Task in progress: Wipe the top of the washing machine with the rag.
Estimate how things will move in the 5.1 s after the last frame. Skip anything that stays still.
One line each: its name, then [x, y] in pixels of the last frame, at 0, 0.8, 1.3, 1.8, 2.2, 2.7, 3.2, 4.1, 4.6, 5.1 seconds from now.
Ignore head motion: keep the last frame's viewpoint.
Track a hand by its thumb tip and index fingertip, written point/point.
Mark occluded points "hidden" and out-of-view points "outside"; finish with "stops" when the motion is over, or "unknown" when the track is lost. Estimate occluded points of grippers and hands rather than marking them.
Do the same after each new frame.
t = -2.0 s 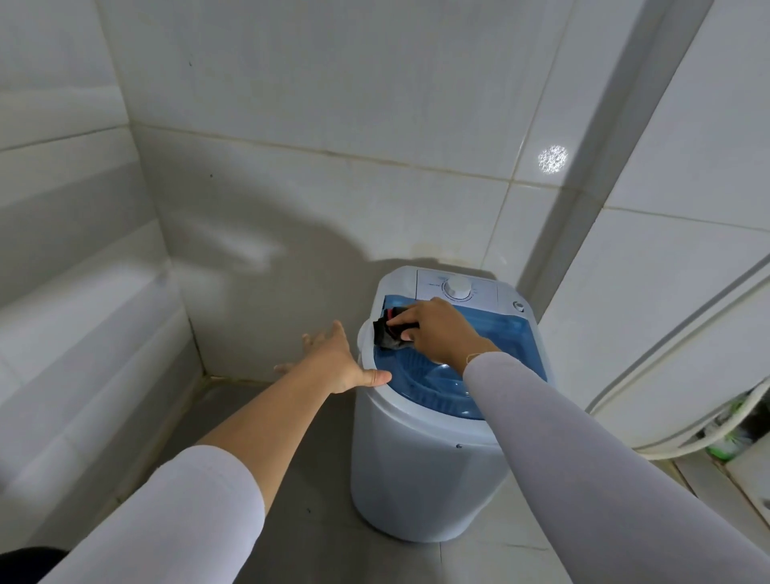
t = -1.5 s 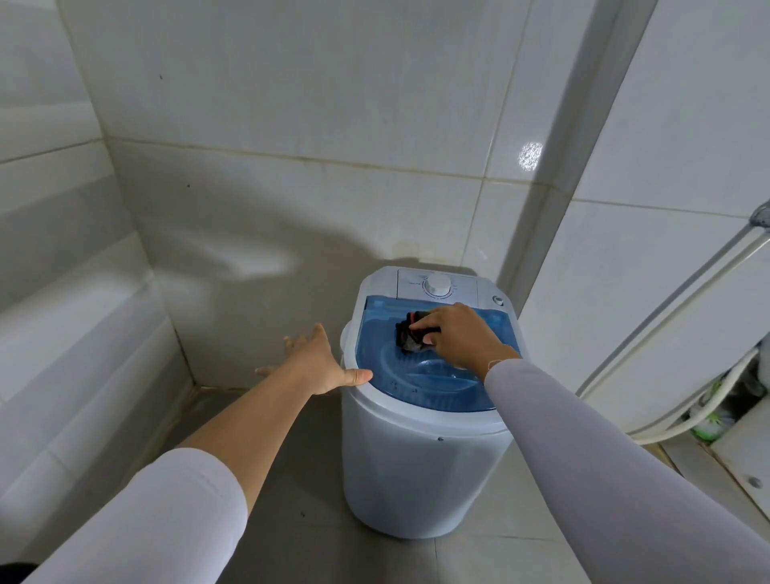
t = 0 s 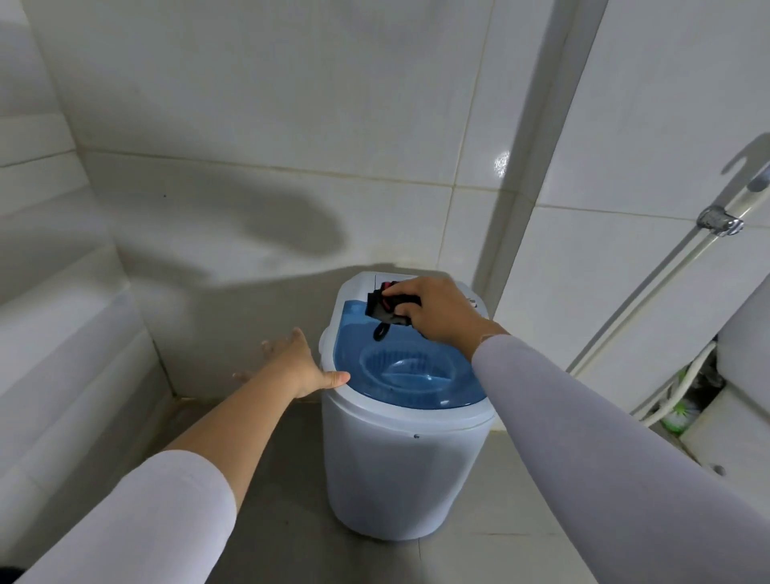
dark gray and red rag: [387, 307] [348, 349] [386, 352] [438, 353] [468, 359] [485, 354] [347, 347] [352, 378] [380, 390] [417, 395]
left hand: [348, 377]/[292, 327] [352, 375]/[291, 329] [350, 376]/[292, 328] [349, 377]/[292, 328] [349, 375]/[293, 327] [347, 370]/[295, 333] [324, 320]/[296, 296] [344, 330]/[300, 311] [350, 350]/[302, 324] [358, 364]/[312, 335]
right hand: [402, 304]/[384, 290] [361, 345]/[338, 339] [402, 349]/[378, 344] [456, 354]/[429, 347] [489, 362]/[459, 352] [501, 348]/[478, 341] [361, 337]/[337, 330] [351, 383]/[338, 357] [383, 390]/[366, 368] [421, 395]/[402, 374]

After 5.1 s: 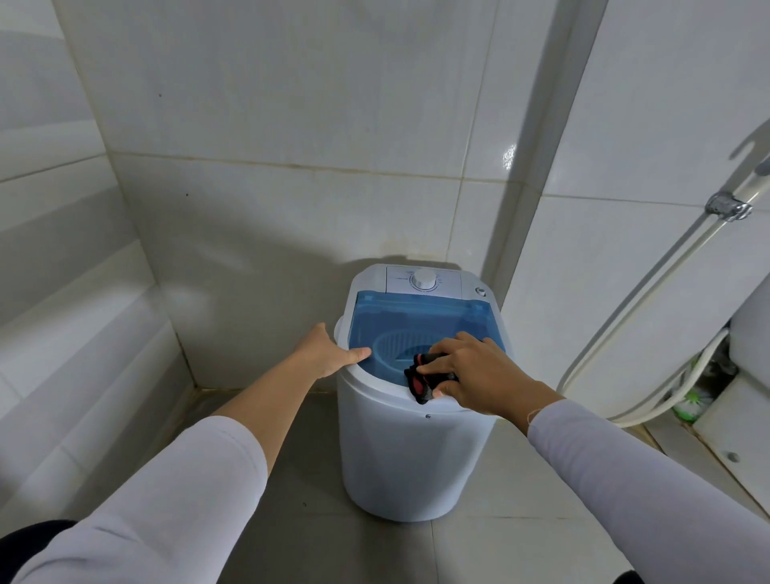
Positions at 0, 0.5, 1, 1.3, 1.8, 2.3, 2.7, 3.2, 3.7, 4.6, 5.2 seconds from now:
dark gray and red rag: [426, 377] [458, 376] [485, 370] [522, 378] [450, 327] [408, 339] [410, 341] [409, 345] [419, 349] [434, 325] [409, 345]
right hand: [430, 376]/[412, 357] [464, 374]/[444, 355] [496, 368]/[475, 350] [537, 376]/[513, 360] [455, 330]/[445, 305] [417, 348]/[403, 333] [408, 344]/[399, 331] [412, 346]/[400, 336] [429, 347]/[408, 343] [437, 306]/[412, 307] [414, 346]/[391, 337]

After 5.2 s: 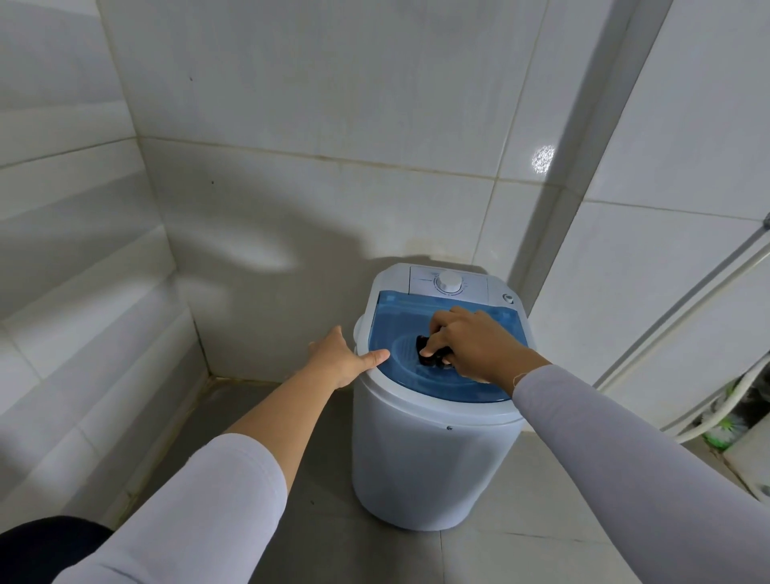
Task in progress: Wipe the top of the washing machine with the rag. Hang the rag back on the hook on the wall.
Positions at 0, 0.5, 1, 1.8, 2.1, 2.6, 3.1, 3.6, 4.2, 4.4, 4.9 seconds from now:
dark gray and red rag: [433, 352] [456, 354] [471, 354] [475, 370] [481, 372] [489, 372] [501, 341] [499, 244] [449, 59] [430, 58] [347, 12]
left hand: [389, 348]/[337, 324] [388, 350]/[336, 324] [388, 350]/[335, 324] [387, 351]/[340, 325] [396, 346]/[378, 313] [482, 389]/[479, 356] [483, 269]/[479, 275] [444, 113]/[450, 122] outside outside outside
right hand: [439, 353]/[415, 342] [462, 360]/[440, 345] [481, 357]/[461, 346] [468, 349]/[455, 327] [502, 336]/[499, 329] [506, 418]/[522, 402] [543, 289]/[539, 289] [563, 134]/[545, 130] outside outside outside

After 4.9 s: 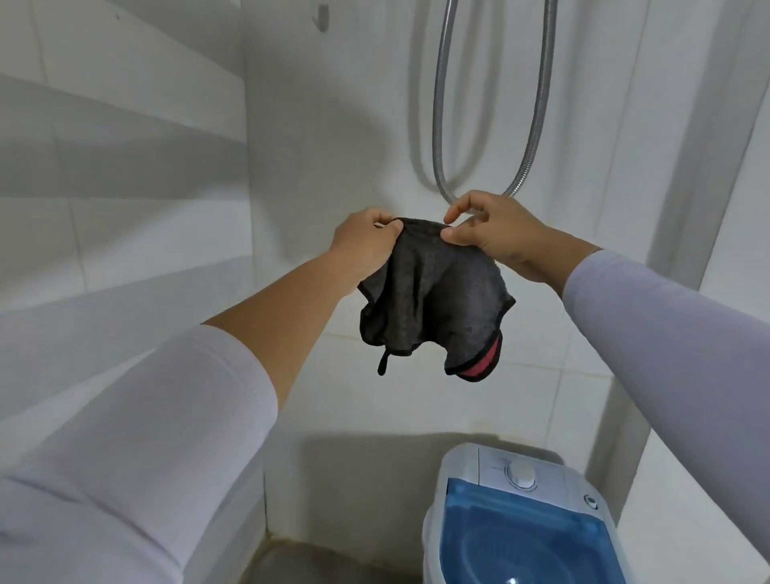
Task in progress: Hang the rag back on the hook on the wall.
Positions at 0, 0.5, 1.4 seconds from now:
dark gray and red rag: [434, 293] [353, 116] [333, 94]
left hand: [398, 218]/[402, 224] [319, 45]/[320, 54] [312, 48]/[312, 56]
right hand: [441, 234]/[443, 222] [363, 54]/[351, 55] [334, 38]/[329, 50]

